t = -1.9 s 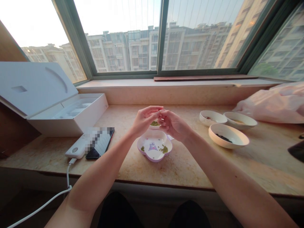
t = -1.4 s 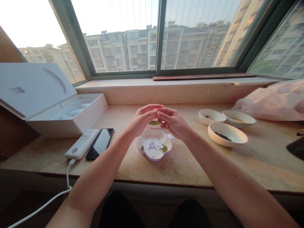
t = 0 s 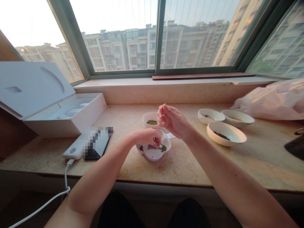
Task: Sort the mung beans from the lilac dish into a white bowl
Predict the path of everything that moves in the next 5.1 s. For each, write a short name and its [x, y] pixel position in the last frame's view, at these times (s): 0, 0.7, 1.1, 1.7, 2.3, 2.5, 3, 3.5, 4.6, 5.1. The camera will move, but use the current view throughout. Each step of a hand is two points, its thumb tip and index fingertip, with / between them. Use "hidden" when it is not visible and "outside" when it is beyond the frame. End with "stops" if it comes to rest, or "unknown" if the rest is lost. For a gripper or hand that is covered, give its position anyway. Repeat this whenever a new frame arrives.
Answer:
left hand: [157, 148]/[158, 149] [156, 147]/[156, 148] [157, 145]/[155, 144] [162, 126]/[157, 120] [158, 116]/[154, 113] [159, 116]/[155, 114] [153, 121]/[157, 121] [152, 116]/[156, 117] [158, 145]/[159, 146] [159, 141]/[157, 144]
right hand: [163, 105]/[161, 113] [153, 114]/[155, 117] [157, 120]/[154, 121] [161, 144]/[161, 145] [165, 144]/[163, 145] [165, 144]/[165, 147] [165, 144]/[167, 148] [157, 132]/[159, 136] [160, 120]/[159, 123] [157, 116]/[154, 119]

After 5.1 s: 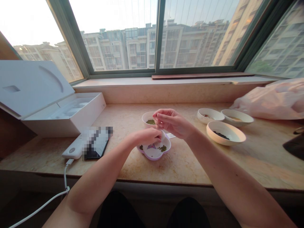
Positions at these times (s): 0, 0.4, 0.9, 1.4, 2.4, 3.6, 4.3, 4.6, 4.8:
left hand: [159, 141]/[157, 144] [166, 137]/[165, 137] [160, 130]/[156, 128] [150, 126]/[147, 124] [151, 120]/[153, 122] [151, 120]/[154, 120] [156, 123]/[158, 125] [157, 139]/[159, 139] [155, 149]/[157, 148]
right hand: [157, 116]/[153, 118] [156, 118]/[154, 119] [157, 127]/[156, 128] [162, 147]/[161, 150] [154, 146]/[154, 146] [150, 127]/[150, 124] [154, 120]/[161, 115] [157, 118]/[163, 113] [158, 119]/[164, 113]

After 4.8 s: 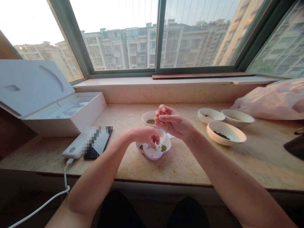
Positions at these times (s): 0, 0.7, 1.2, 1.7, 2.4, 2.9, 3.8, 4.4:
left hand: [155, 149]/[157, 148] [156, 152]/[158, 150] [159, 153]/[159, 151] [160, 152]/[161, 152] [160, 123]/[154, 127] [155, 114]/[150, 121] [156, 114]/[155, 117] [150, 117]/[151, 120]
right hand: [158, 119]/[164, 113] [156, 114]/[163, 111] [159, 117]/[156, 118] [157, 116]/[155, 117] [158, 119]/[157, 120] [158, 120]/[158, 122] [158, 135]/[170, 139] [162, 135]/[165, 138]

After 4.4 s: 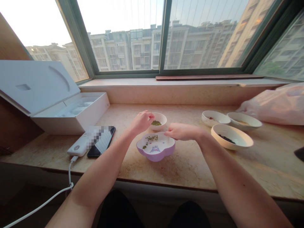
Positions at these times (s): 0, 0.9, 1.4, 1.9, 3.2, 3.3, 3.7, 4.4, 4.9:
left hand: [153, 118]/[154, 121] [157, 124]/[150, 132] [154, 127]/[148, 132] [152, 123]/[149, 128] [154, 124]/[151, 128] [156, 128]/[154, 132] [159, 136]/[156, 141] [159, 138]/[157, 142] [159, 136]/[160, 139]
right hand: [165, 137]/[168, 140] [164, 138]/[169, 138] [166, 141]/[174, 141] [154, 143]/[153, 146] [160, 122]/[160, 117] [163, 122]/[165, 117] [168, 121]/[171, 117] [170, 121]/[173, 117] [160, 115]/[160, 114]

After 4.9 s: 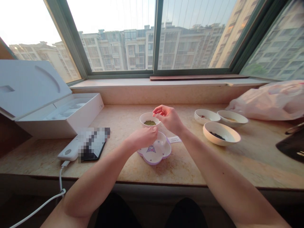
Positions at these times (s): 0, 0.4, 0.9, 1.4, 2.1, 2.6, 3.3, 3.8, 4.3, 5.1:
left hand: [153, 136]/[155, 139] [156, 121]/[151, 128] [155, 116]/[153, 120] [156, 115]/[153, 118] [138, 96]/[138, 112] [144, 106]/[141, 117] [149, 116]/[149, 118] [161, 126]/[155, 130] unknown
right hand: [154, 115]/[154, 114] [156, 118]/[152, 117] [150, 118]/[151, 115] [152, 112]/[154, 113] [155, 144]/[150, 146] [153, 142]/[150, 146] [149, 132]/[155, 126] [155, 116]/[162, 114] [153, 119]/[158, 115] [156, 115]/[156, 109]

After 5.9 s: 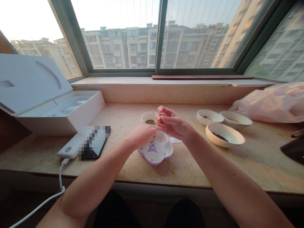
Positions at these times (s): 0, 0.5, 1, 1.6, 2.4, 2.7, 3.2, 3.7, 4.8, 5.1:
left hand: [153, 136]/[152, 141] [153, 137]/[151, 142] [154, 134]/[153, 137] [158, 127]/[160, 128] [157, 126]/[153, 129] [156, 112]/[153, 117] [151, 117]/[152, 121] [150, 115]/[151, 118] [150, 115]/[151, 119] [156, 127]/[156, 129]
right hand: [161, 119]/[159, 113] [162, 116]/[161, 112] [162, 114]/[162, 110] [156, 116]/[157, 115] [156, 122]/[155, 121] [151, 139]/[151, 140] [149, 142]/[145, 144] [149, 138]/[146, 141] [149, 126]/[149, 122] [157, 118]/[158, 112]

